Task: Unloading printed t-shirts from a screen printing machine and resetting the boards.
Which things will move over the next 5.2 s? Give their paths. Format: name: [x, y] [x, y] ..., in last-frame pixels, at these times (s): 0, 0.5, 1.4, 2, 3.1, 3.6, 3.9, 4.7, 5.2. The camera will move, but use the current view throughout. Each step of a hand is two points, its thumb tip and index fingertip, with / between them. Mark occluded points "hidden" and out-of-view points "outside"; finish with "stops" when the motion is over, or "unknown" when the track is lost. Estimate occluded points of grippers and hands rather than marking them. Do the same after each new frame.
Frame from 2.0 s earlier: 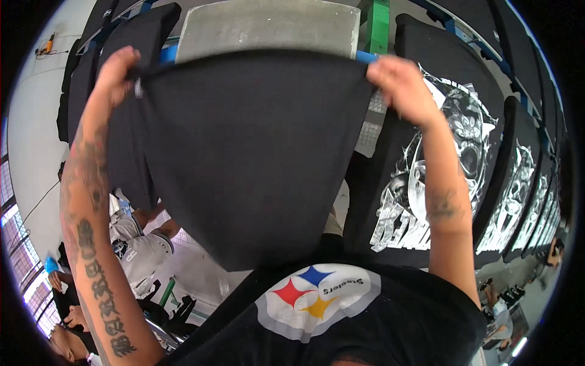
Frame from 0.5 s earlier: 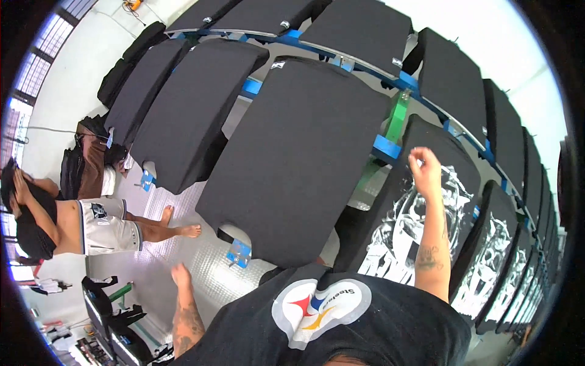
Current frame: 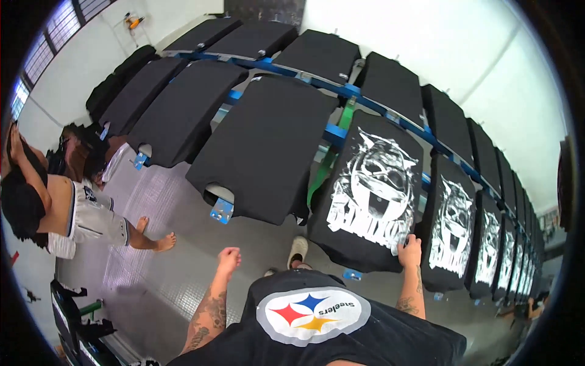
black printed t-shirt: [373, 190] [375, 193] [383, 202] [383, 208] [386, 213] [373, 259] [376, 250] [373, 228] [373, 230]
left hand: [239, 249]/[240, 250] [307, 212]/[307, 213] [327, 200]/[321, 198] [339, 206]/[332, 206] [327, 211]/[323, 218] [318, 311]/[322, 312] [323, 311]/[327, 311] [343, 267]/[340, 265] [341, 272]/[340, 270]
right hand: [400, 242]/[407, 238] [399, 257]/[395, 259] [393, 248]/[396, 253] [401, 283]/[407, 291] [393, 277]/[397, 282] [408, 303]/[414, 303] [404, 229]/[405, 226] [353, 184]/[349, 181] [355, 186]/[352, 183]

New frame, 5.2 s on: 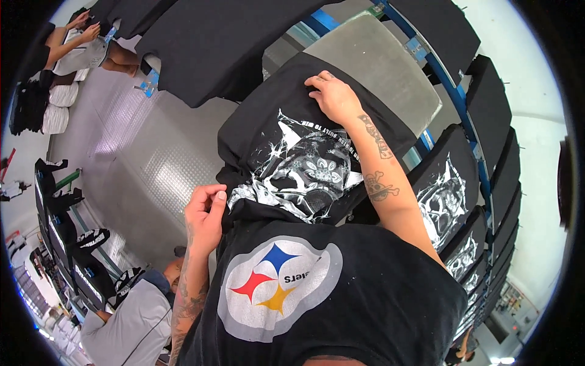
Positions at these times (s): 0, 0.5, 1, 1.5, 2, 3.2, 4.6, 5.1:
black printed t-shirt: [302, 160] [300, 158] [298, 159] [298, 162] [305, 165] [303, 173] [132, 266] [120, 297]
left hand: [221, 194]/[223, 190] [220, 199]/[222, 195] [220, 198]/[223, 193] [218, 200]/[221, 196] [223, 213]/[222, 209] [210, 233]/[214, 228] [76, 312]/[67, 303] [103, 310]/[95, 300]
right hand: [314, 92]/[311, 87] [315, 93]/[312, 88] [314, 91]/[315, 89] [384, 71]/[387, 74] [428, 134]/[433, 133] [427, 128]/[428, 121] [306, 255]/[310, 247] [296, 251]/[299, 253]

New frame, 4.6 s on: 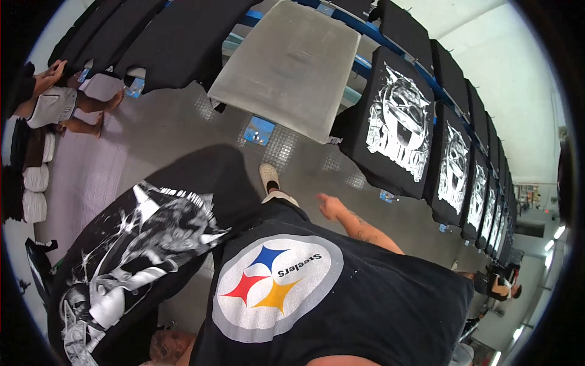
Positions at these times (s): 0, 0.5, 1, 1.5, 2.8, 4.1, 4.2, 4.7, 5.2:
black printed t-shirt: [142, 252] [137, 260] [222, 288] [199, 269] [192, 229] [219, 210] [221, 211] [240, 195] [253, 151]
left hand: [73, 330]/[61, 318] [104, 298]/[91, 284] outside [183, 362]/[162, 346] [120, 265]/[120, 260] [156, 275]/[155, 274] [148, 281]/[147, 278] [164, 186]/[158, 182] [198, 72]/[192, 69]
right hand: [321, 205]/[320, 197] [310, 200]/[314, 201] [199, 187]/[207, 179] [161, 212]/[165, 208] [152, 251]/[145, 239] [233, 224]/[220, 199] [268, 206]/[264, 186] [325, 188]/[328, 183] [354, 102]/[356, 104]

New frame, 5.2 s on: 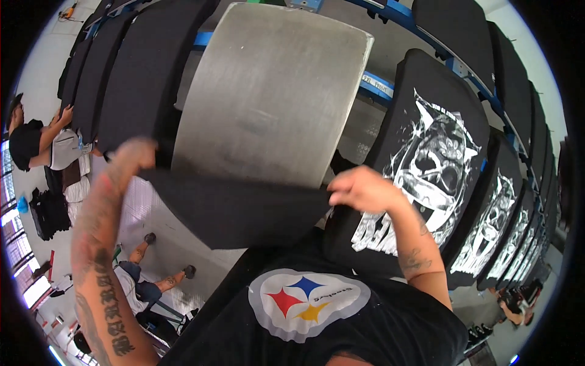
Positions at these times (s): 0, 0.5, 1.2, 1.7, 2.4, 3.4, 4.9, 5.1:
black printed t-shirt: [242, 210] [274, 109] [276, 117] [270, 124] [276, 122] [265, 114] stops
black printed t-shirt: [425, 165] [425, 165] [425, 165] [425, 165] [425, 165] [419, 205] [421, 238] [421, 230]
left hand: [157, 161]/[154, 150] outside [238, 56]/[236, 56] unknown
right hand: [335, 199]/[342, 194] [373, 23]/[382, 33] [369, 30]/[374, 38] [373, 23]/[371, 28] [379, 17]/[380, 25] [430, 258]/[425, 258] [430, 256]/[428, 257] [428, 253]/[427, 256]

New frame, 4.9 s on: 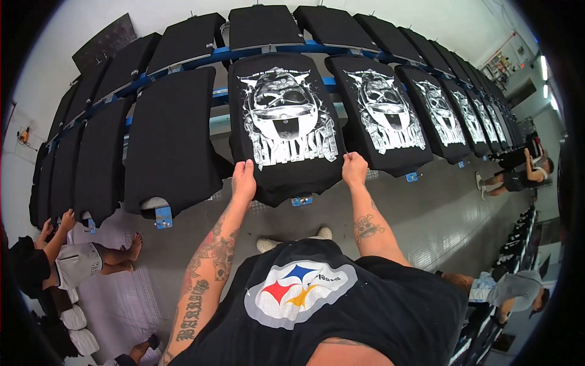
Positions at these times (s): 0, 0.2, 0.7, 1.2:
black printed t-shirt: [286, 126] [284, 125] [280, 123] [283, 115]
left hand: [250, 160]/[250, 165] [248, 166]/[247, 167] [239, 162]/[238, 175] [242, 161]/[241, 168]
right hand: [344, 155]/[347, 160] [335, 151]/[342, 157] [315, 183]/[330, 182] [315, 174]/[332, 169]

